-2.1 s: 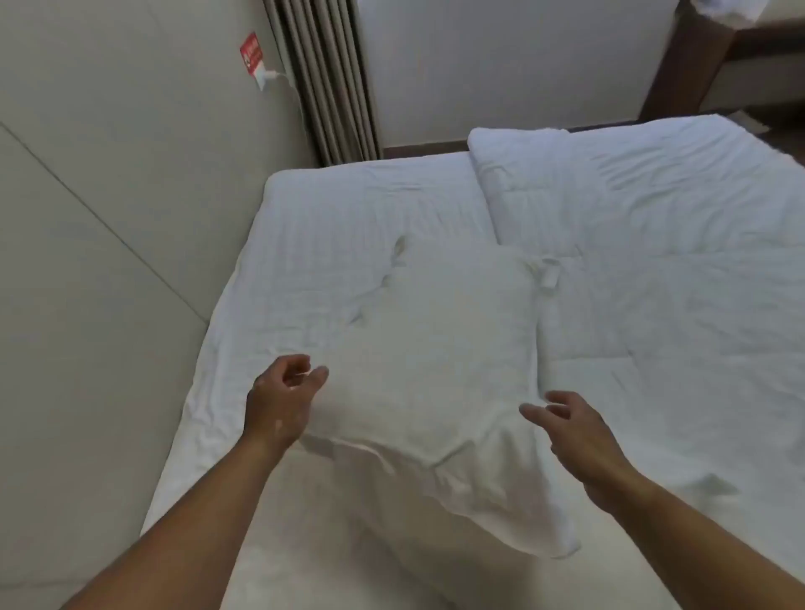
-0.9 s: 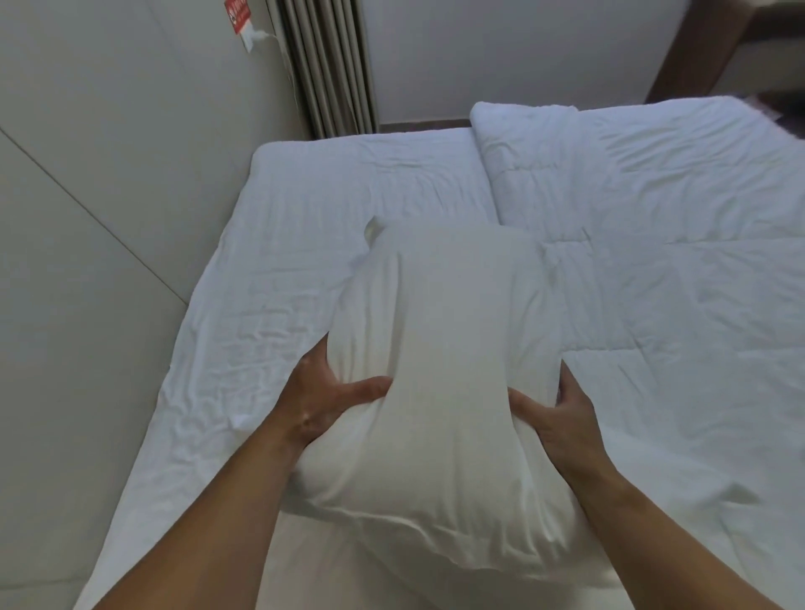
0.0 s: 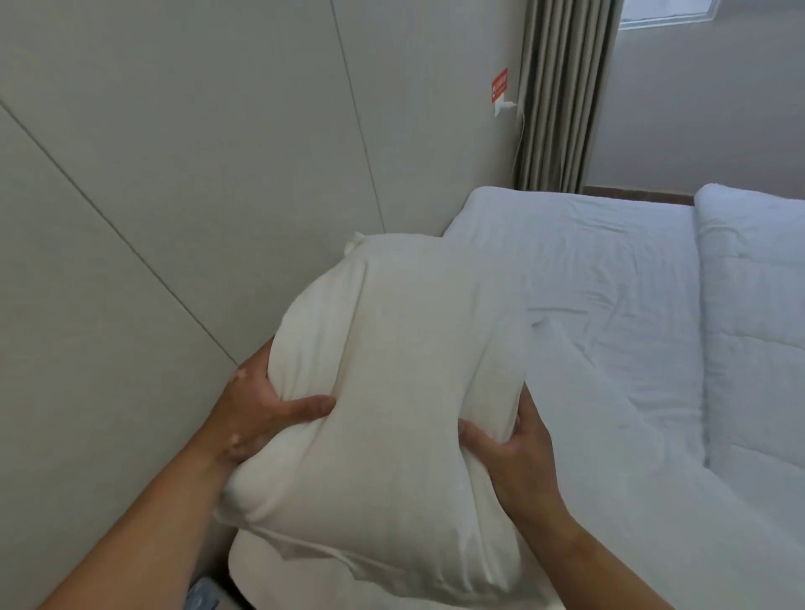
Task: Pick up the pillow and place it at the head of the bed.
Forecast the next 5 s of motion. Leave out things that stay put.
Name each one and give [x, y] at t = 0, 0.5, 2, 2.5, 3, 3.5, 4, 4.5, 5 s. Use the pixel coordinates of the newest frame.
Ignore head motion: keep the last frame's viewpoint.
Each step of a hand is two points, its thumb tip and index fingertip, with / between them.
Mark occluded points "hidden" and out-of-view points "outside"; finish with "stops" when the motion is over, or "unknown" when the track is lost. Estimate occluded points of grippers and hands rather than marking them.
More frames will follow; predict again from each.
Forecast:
white pillow with flanged edge: [396, 409] [327, 442] [364, 464] [358, 475] [317, 443] [308, 430] [319, 437] [314, 435] [315, 426]
left hand: [339, 413]/[314, 338] [273, 414]/[272, 364] [279, 475]/[259, 431] [261, 486]/[252, 471] [231, 443]/[223, 428] [227, 425]/[212, 408] [229, 439]/[210, 414] [226, 425]/[211, 414] [228, 442]/[196, 420]
right hand: [456, 432]/[482, 378] [343, 464]/[376, 418] [334, 394]/[306, 380] [330, 395]/[324, 378] [325, 347]/[332, 329] [324, 351]/[322, 338] [348, 334]/[336, 328] [339, 317]/[329, 309] [350, 321]/[326, 295]

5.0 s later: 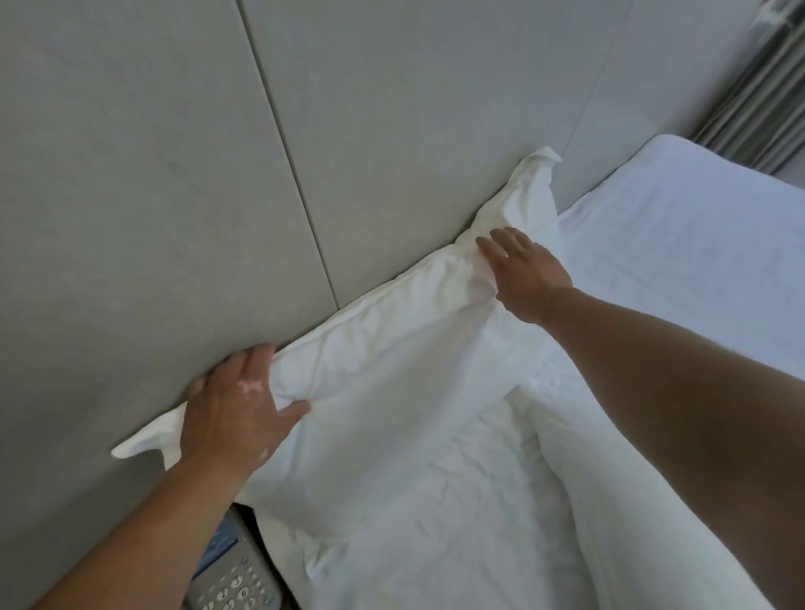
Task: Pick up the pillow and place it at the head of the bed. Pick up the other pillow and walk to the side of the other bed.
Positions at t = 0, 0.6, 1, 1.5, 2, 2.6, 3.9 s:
white pillow with flanged edge: [384, 377] [386, 349] [386, 349] [386, 349] [386, 349] [386, 349] hidden
white pillow: [642, 516] [642, 516] [642, 516] outside outside outside hidden
left hand: [305, 413]/[269, 365] [477, 578]/[449, 516] outside outside outside outside unknown
right hand: [505, 288]/[485, 237] outside outside outside outside outside unknown

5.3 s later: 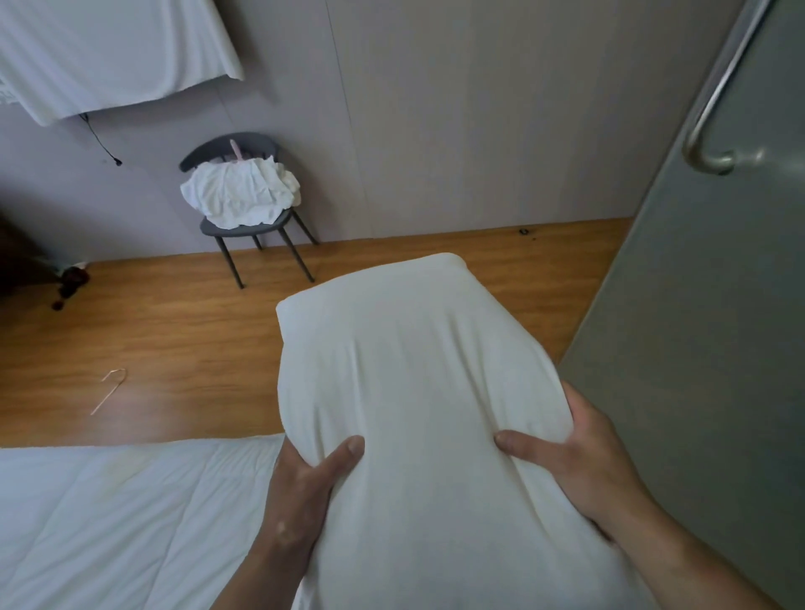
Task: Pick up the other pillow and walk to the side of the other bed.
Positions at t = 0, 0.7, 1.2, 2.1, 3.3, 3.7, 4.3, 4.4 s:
white pillow: [430, 447] [338, 218] [266, 165] [52, 181] outside outside outside outside
left hand: [364, 453]/[344, 411] [300, 215]/[292, 220] [240, 165]/[225, 173] [25, 191]/outside outside outside outside outside
right hand: [494, 444]/[519, 388] [379, 214]/[391, 187] [289, 151]/[294, 141] [71, 159]/[70, 157] outside outside outside outside

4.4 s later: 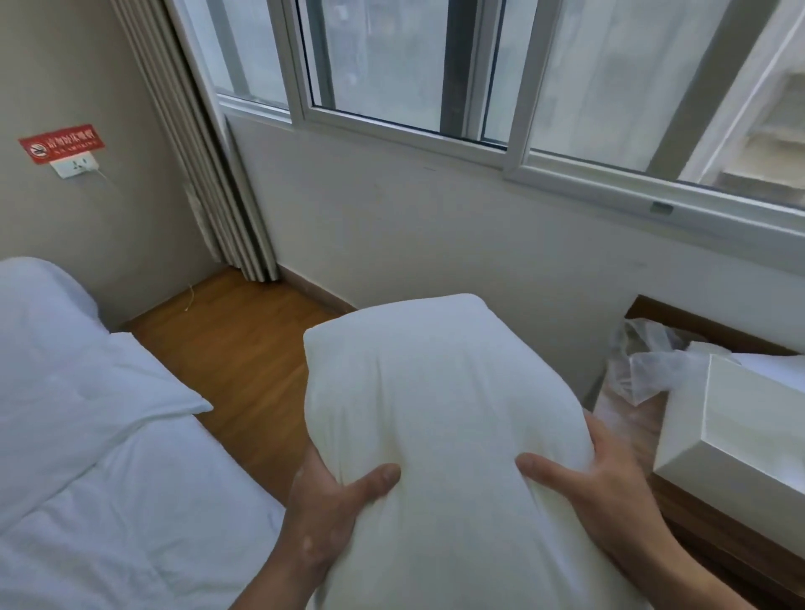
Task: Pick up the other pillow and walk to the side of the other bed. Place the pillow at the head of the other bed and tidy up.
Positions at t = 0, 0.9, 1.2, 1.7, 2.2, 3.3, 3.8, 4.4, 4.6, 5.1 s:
white pillow: [455, 465] [313, 240] [251, 220] [154, 190] [87, 161] outside outside outside outside outside
left hand: [402, 475]/[355, 420] [288, 246]/[249, 251] [231, 230]/[192, 232] [125, 193]/[94, 205] [67, 165]/[31, 177] outside outside outside outside outside
right hand: [519, 464]/[538, 417] [342, 228]/[339, 207] [277, 208]/[273, 190] [179, 179]/[178, 164] [105, 151]/[99, 140] outside outside outside outside outside

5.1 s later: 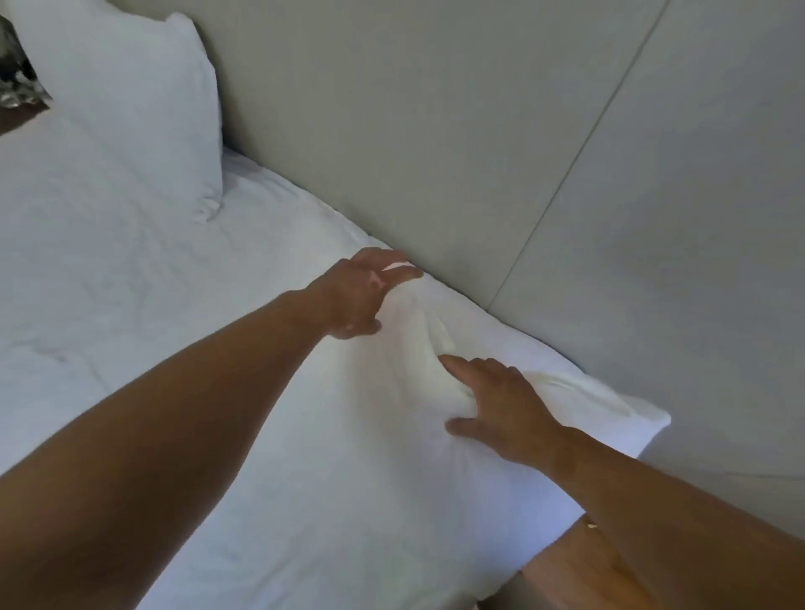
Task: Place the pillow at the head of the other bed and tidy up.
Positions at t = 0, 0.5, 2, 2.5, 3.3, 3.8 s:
white pillow: [421, 402] [422, 386] [471, 284] [457, 274] [450, 271] [443, 276]
left hand: [380, 324]/[418, 266] [365, 334]/[381, 300] [403, 222]/[415, 189] [357, 191]/[365, 172] [366, 191]/[384, 157] [349, 209]/[338, 153]
right hand: [445, 417]/[440, 351] [475, 417]/[487, 342] [556, 318]/[576, 290] [556, 308]/[572, 291] [531, 303]/[560, 275] [565, 309]/[584, 261]

